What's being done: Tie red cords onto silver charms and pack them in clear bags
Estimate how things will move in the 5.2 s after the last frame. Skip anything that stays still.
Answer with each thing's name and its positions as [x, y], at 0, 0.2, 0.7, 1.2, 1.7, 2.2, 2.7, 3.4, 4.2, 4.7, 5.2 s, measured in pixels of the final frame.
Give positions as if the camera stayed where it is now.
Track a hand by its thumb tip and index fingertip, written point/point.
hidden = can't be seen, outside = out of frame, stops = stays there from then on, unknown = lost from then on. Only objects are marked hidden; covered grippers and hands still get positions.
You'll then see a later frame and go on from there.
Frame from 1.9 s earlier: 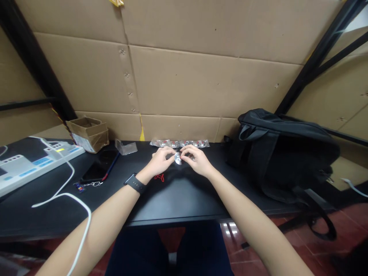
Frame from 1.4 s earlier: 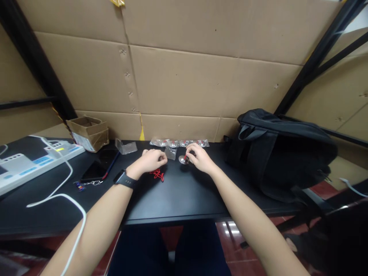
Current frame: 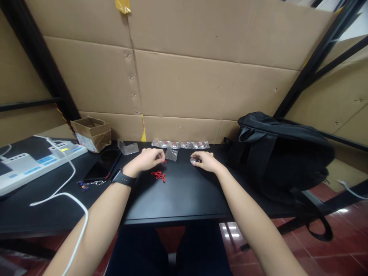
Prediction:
silver charm with red cord: hidden hidden hidden hidden hidden [205, 158] [205, 158] [204, 158] [204, 158] [184, 160] [186, 153]
round silver charm: [194, 161] [194, 158] [180, 156] [179, 155] [179, 154] [180, 157] [183, 167] [177, 168] [177, 163] [177, 157] [173, 155]
short red cord: [165, 160] [170, 158] [177, 156] [177, 155] [177, 155] [180, 157] [181, 163] [178, 165] [174, 160] [174, 156] [172, 150]
left hand: [163, 160]/[163, 161] [171, 159]/[171, 157] [180, 157]/[180, 157] [182, 155]/[180, 158] [182, 156]/[180, 157] [180, 158]/[179, 159] [182, 166]/[181, 165] [178, 165]/[179, 166] [175, 160]/[174, 162] [176, 154]/[177, 155] [175, 151]/[174, 151]
right hand: [194, 164]/[191, 157] [193, 161]/[191, 155] [180, 162]/[179, 150] [179, 163]/[179, 151] [180, 160]/[180, 156] [183, 157]/[182, 158] [183, 163]/[183, 164] [192, 152]/[189, 151] [206, 157]/[207, 157] [187, 156]/[187, 157] [191, 151]/[190, 152]

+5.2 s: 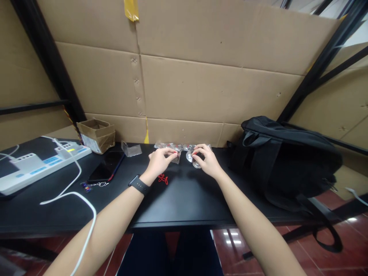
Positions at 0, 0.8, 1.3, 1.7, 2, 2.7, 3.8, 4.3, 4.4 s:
silver charm with red cord: [189, 156] [183, 157] [184, 159] [199, 149] [195, 157] [189, 168] [186, 166] [179, 161] [179, 162]
round silver charm: [175, 158] [181, 157] [182, 159] [197, 149] [194, 157] [188, 168] [185, 166] [178, 161] [178, 162]
left hand: [178, 154]/[177, 154] [184, 158]/[184, 158] [183, 158]/[182, 157] [182, 168]/[183, 158] [183, 172]/[186, 168] [177, 178]/[186, 174] [175, 180]/[187, 176] [172, 177]/[186, 177] [171, 177]/[185, 179]
right hand: [194, 155]/[193, 156] [187, 156]/[187, 158] [183, 166]/[181, 154] [195, 153]/[197, 144] [195, 160]/[195, 155] [188, 173]/[188, 169] [188, 168]/[188, 163] [185, 164]/[186, 160] [185, 164]/[185, 160]

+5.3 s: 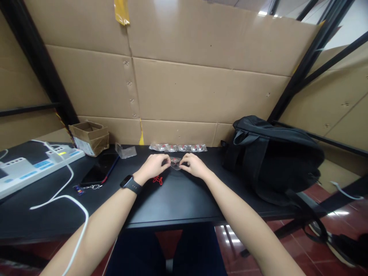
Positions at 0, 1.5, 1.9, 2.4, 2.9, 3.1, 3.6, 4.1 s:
silver charm with red cord: [175, 163] [177, 167] [176, 165] [177, 163] [184, 146] [179, 144] hidden hidden
round silver charm: [174, 163] [176, 166] [175, 165] [176, 163] [183, 146] [178, 144] hidden hidden
small clear plastic bag: [175, 163] [176, 167] [176, 165] [176, 163] [183, 146] [178, 144] hidden hidden
left hand: [170, 165]/[170, 165] [172, 167]/[176, 167] [172, 169]/[174, 166] [174, 163]/[173, 166] [163, 163]/[164, 163] [158, 162]/[160, 162] [155, 176]/[158, 174] [153, 175]/[155, 176]
right hand: [180, 167]/[180, 166] [184, 171]/[177, 165] [179, 166]/[176, 165] [178, 169]/[177, 162] [182, 150]/[183, 145] [178, 147]/[180, 142] [189, 165]/[188, 157] [191, 169]/[188, 161]

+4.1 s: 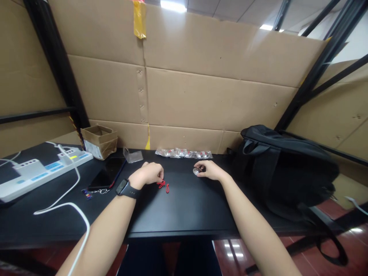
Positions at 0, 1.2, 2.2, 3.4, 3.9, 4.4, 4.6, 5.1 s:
round silver charm: [198, 169] [184, 162] [183, 162] [184, 171] [178, 173] stops
round silver charm: hidden hidden hidden hidden [197, 171] [197, 171] [198, 167] [185, 164]
short red cord: [162, 182] [181, 165] [182, 162] [183, 170] [178, 168] stops
short red cord: hidden hidden hidden hidden [161, 186] [163, 184] [164, 181] [179, 167]
left hand: [159, 181]/[161, 182] [181, 164]/[181, 164] [182, 162]/[182, 164] [183, 173]/[183, 173] [176, 167]/[177, 168] [158, 189]/[160, 184] [159, 185]/[160, 183] [181, 170]/[179, 167]
right hand: [197, 176]/[194, 167] [186, 170]/[186, 158] [183, 169]/[186, 163] [186, 167]/[185, 168] [198, 177]/[195, 167] [199, 173]/[195, 167] [199, 173]/[196, 165] [187, 171]/[186, 159]

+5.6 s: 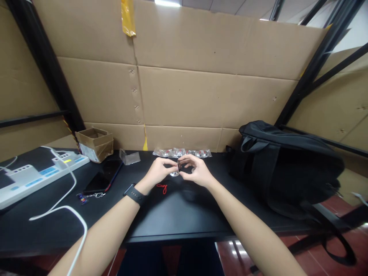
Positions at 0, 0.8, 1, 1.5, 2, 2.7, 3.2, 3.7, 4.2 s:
round silver charm: [174, 173] [174, 173] [174, 173] [174, 173] [174, 173] [175, 173] [172, 173] [172, 168] [177, 165]
round silver charm: [179, 166] [179, 164] [179, 163] [179, 165] [181, 173] [184, 180] [184, 179] [186, 174] [186, 173]
short red cord: [177, 166] [178, 165] [179, 164] [180, 165] [183, 170] [186, 177] [186, 176] hidden hidden
left hand: [179, 168]/[179, 167] [179, 166]/[178, 167] [178, 164]/[179, 166] [180, 164]/[180, 167] [175, 164]/[177, 164] [174, 171]/[179, 173] [172, 169]/[171, 173] [172, 164]/[171, 166] [175, 163]/[175, 165]
right hand: [181, 173]/[179, 161] [180, 171]/[182, 162] [180, 169]/[182, 163] [182, 165]/[180, 163] [186, 167]/[184, 169] [188, 174]/[186, 175] [188, 177]/[185, 178] [189, 171]/[189, 174] [189, 170]/[189, 173]

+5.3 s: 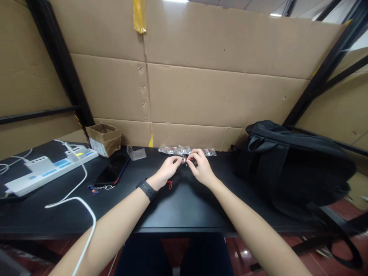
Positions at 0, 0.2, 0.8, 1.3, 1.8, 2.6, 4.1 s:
round silver charm: [183, 160] [184, 160] [184, 161] [188, 158] [188, 160] [200, 154] [185, 171]
round silver charm: [186, 161] [186, 160] [185, 161] [189, 158] [189, 160] [200, 154] [186, 171]
small clear plastic bag: [139, 154] [139, 154] [139, 154] [139, 154] [147, 152] [176, 166] [182, 166]
short red cord: [188, 161] [189, 161] [189, 161] [194, 160] [194, 162] [204, 155] hidden
left hand: [185, 158]/[186, 162] [184, 158]/[185, 162] [184, 159]/[185, 163] [159, 161]/[153, 156] [157, 161]/[154, 160] [162, 160]/[169, 163] [181, 176]/[185, 168]
right hand: [188, 160]/[188, 161] [188, 161]/[188, 162] [183, 167]/[185, 157] [187, 165]/[190, 154] [187, 167]/[188, 156] [196, 160]/[197, 151] [182, 178]/[187, 174]

